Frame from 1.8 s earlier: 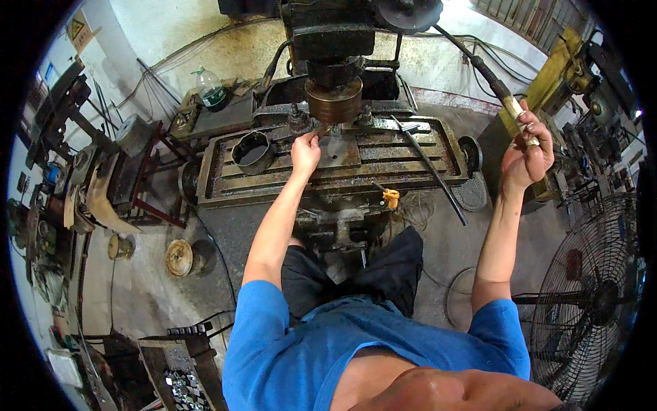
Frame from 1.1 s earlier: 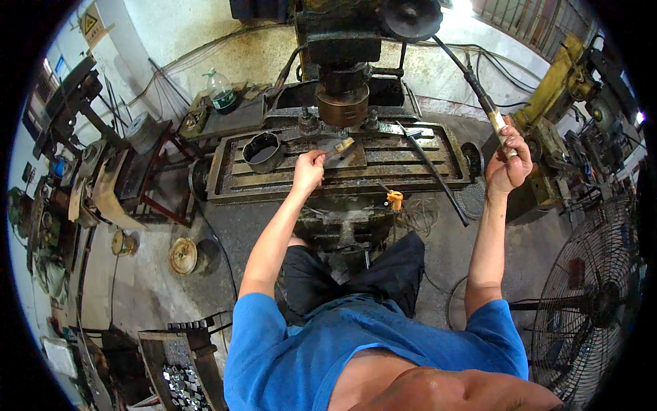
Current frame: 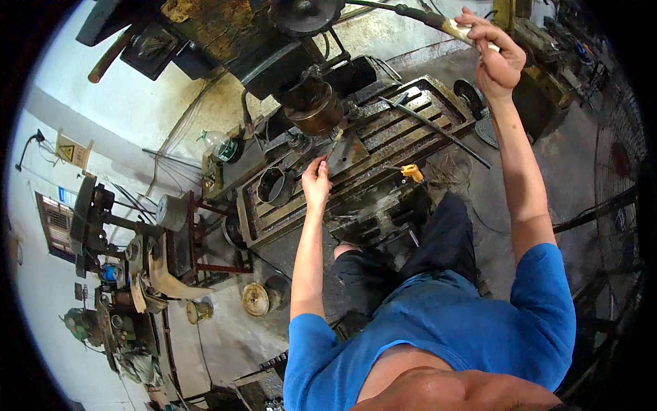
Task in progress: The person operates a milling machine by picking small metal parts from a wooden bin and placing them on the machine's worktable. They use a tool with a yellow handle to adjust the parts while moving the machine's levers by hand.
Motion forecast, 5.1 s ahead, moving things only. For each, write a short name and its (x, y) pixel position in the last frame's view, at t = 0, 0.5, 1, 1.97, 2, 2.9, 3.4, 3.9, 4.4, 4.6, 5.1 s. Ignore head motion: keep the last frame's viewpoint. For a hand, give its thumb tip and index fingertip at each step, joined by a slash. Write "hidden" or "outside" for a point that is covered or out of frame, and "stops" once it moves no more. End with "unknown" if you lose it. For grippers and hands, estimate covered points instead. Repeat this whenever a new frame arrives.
small oil brush: (333, 147) (333, 140) (308, 159) (274, 186) stops
long black feed lever with taped grip: (421, 16) hidden hidden outside stops
yellow-handled air blow gun: (411, 172) (411, 172) (411, 172) (391, 170) (385, 163) (389, 124) (382, 138) (368, 189) (360, 208) (361, 214) (336, 274)
small square metal part: hidden hidden hidden hidden hidden hidden hidden hidden hidden (273, 410) (244, 386)
left hand: (323, 163)/(325, 159) (325, 152)/(326, 149) (302, 172)/(303, 167) (244, 251)/(241, 251) (241, 257)/(238, 257) (271, 400)/(265, 400) (279, 402)/(277, 402) (266, 398)/(264, 400) (276, 396)/(274, 397) (274, 397)/(273, 398) (248, 382)/(245, 384)
right hand: (482, 48)/(469, 31) outside (512, 17)/outside (410, 181)/(398, 163) (408, 179)/(401, 162) (404, 132)/(411, 130) (395, 154)/(404, 148) (386, 203)/(385, 196) (379, 222)/(376, 212) (379, 225)/(370, 214) (354, 279)/(339, 270)

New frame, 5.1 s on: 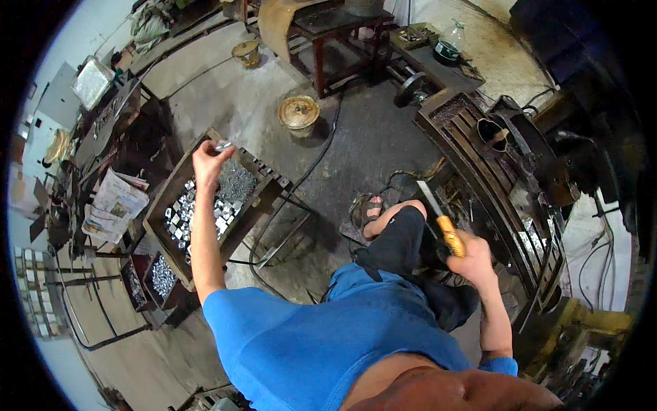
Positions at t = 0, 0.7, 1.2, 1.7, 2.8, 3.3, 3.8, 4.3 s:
yellow-handled air blow gun: (450, 234) (424, 228) (535, 234) (517, 258) (510, 265) stops
small square metal part: (221, 146) (387, 172) (513, 187) (526, 196) (532, 190) (530, 188) (530, 187) (537, 195)
left hand: (229, 150)/(223, 146) (373, 153)/(375, 157) (504, 186)/(500, 179) (516, 198)/(518, 190) (524, 191)/(517, 179) (521, 191)/(515, 180) (523, 189)/(520, 178) (495, 176)/(495, 169)
right hand: (454, 256)/(454, 237) (437, 260)/(439, 249) (524, 250)/(524, 253) (509, 267)/(508, 264) unknown

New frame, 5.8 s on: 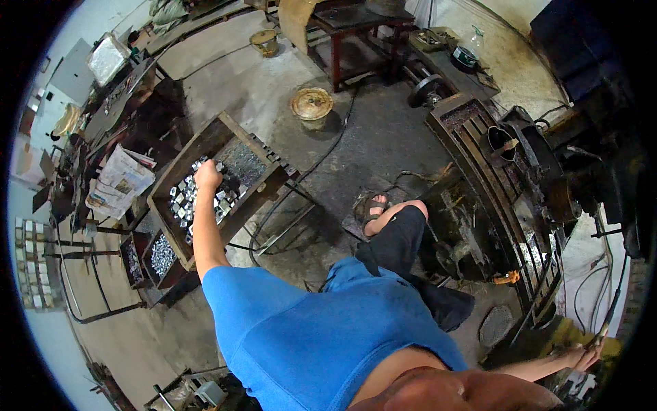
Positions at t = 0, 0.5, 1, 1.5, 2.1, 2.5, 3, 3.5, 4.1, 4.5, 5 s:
yellow-handled air blow gun: (508, 278) (508, 278) (508, 278) (504, 266) (538, 225) (498, 249) (404, 210) (421, 230) (535, 251) (524, 274) (513, 277)
small square metal part: hidden (217, 156) (240, 101) (294, 97) (304, 110) (347, 145) (370, 164) (391, 174) (524, 201) (531, 204) (535, 209)
left hand: (219, 172)/(216, 165) (216, 159)/(214, 154) (246, 103)/(236, 93) (290, 93)/(289, 91) (291, 100)/(297, 102) (327, 138)/(332, 138) (364, 157)/(362, 156) (386, 173)/(387, 163) (518, 202)/(517, 192) (520, 201)/(523, 194) (529, 208)/(533, 203)

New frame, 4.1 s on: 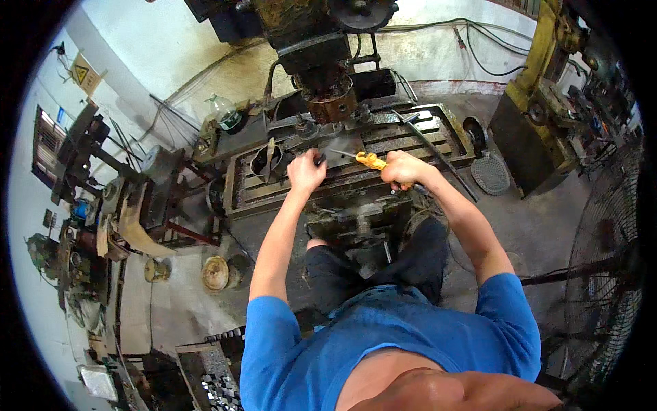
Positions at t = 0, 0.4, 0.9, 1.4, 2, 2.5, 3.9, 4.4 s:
small oil brush: (268, 159) (268, 159) (268, 159) (268, 159) (268, 159) (272, 157) (330, 139) (334, 141)
long black feed lever with taped grip: hidden hidden hidden outside (443, 41) (449, 42) (449, 51) (451, 58)
yellow-handled air blow gun: (371, 160) (405, 170) (402, 185) stops
small square metal part: (319, 158) (332, 145) (345, 136) (340, 130) (339, 132) (343, 131) hidden hidden
left hand: (324, 162)/(315, 158) (330, 153)/(326, 147) (345, 141)/(343, 134) (343, 136)/(334, 130) (344, 138)/(333, 142) (279, 167)/(265, 155) (323, 142)/(323, 141) (328, 144)/(328, 143)
right hand: (388, 174)/(391, 179) (408, 182)/(400, 177) (429, 196)/(428, 186) unknown

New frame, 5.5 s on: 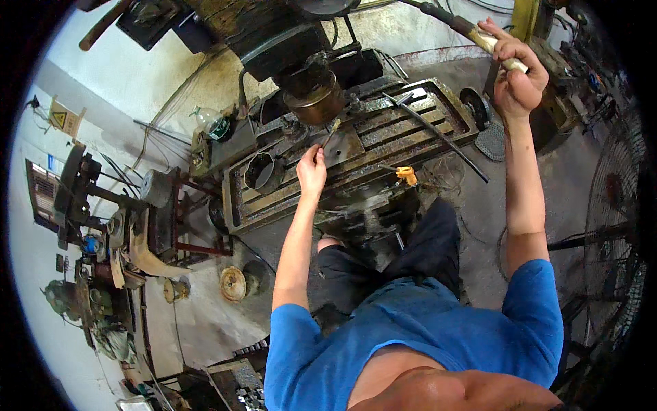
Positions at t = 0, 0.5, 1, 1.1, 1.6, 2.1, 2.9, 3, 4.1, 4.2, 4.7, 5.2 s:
small oil brush: (330, 136) (324, 134) (287, 158) (264, 164) (258, 172) stops
long black feed lever with taped grip: (443, 15) hidden hidden hidden outside stops
yellow-handled air blow gun: (406, 175) (406, 175) (406, 175) (406, 175) (406, 174) (372, 153) (370, 172) (367, 175) (282, 298) (294, 291) (342, 231) (366, 157)
small square metal part: hidden hidden hidden hidden hidden hidden hidden hidden (219, 312) (231, 298) (273, 258) (312, 163)
left hand: (321, 149)/(316, 146) (319, 143)/(316, 140) (280, 175)/(277, 170) (261, 178)/(259, 172) (259, 182)/(252, 181) (210, 267)/(208, 267) (248, 389)/(242, 389) (248, 389)/(244, 389) (229, 306)/(219, 297) (239, 291)/(232, 283) (266, 244)/(270, 244) (323, 159)/(316, 169)
right hand: (514, 70)/(502, 56) outside (503, 114)/(500, 82) (449, 172)/(439, 163) (405, 195)/(406, 193) (390, 170)/(397, 159) (394, 179)/(396, 175) (390, 183)/(392, 178) (310, 300)/(311, 289) (321, 294)/(322, 282) (371, 244)/(375, 230) (385, 170)/(392, 173)

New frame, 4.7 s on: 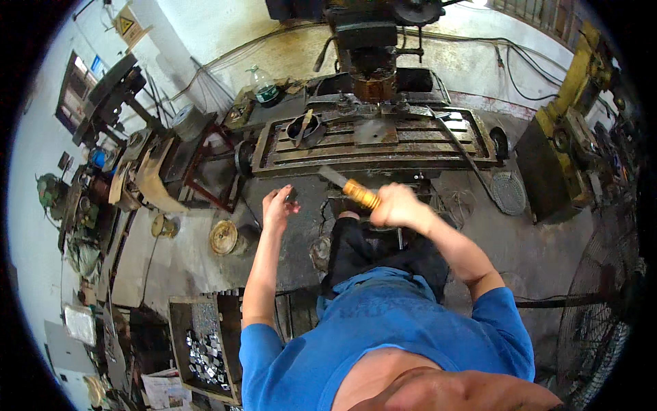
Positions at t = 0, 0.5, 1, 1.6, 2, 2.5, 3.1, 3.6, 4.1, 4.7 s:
small oil brush: (303, 128) (303, 128) (303, 128) (303, 128) (303, 128) (303, 128) (303, 128) (303, 128) (301, 126) (369, 117)
long black feed lever with taped grip: outside outside outside outside (478, 17) (474, 31) (477, 31) (481, 43) (485, 40) (484, 46)
yellow-handled air blow gun: (360, 193) (400, 143) (424, 174) stops
small square metal part: (291, 196) (354, 133) (372, 126) (373, 116) (374, 115) (375, 116) (373, 115) (376, 113) (376, 113) hidden
left hand: (287, 185)/(289, 189) (363, 135)/(353, 142) (369, 134)/(368, 127) (377, 123)/(369, 118) (379, 121)/(367, 122) (378, 123)/(366, 125) (376, 123)/(365, 124) (357, 121)/(350, 114) (307, 135)/(303, 127) (361, 118)/(360, 115)
right hand: (381, 212)/(387, 204) (412, 160)/(416, 166) (428, 182)/(433, 182) (502, 108)/(495, 91) (562, 63)/(549, 35) (550, 86)/(547, 87) (542, 80)/(538, 84) (535, 102)/(536, 97) (535, 83)/(533, 82) (532, 90)/(529, 93)

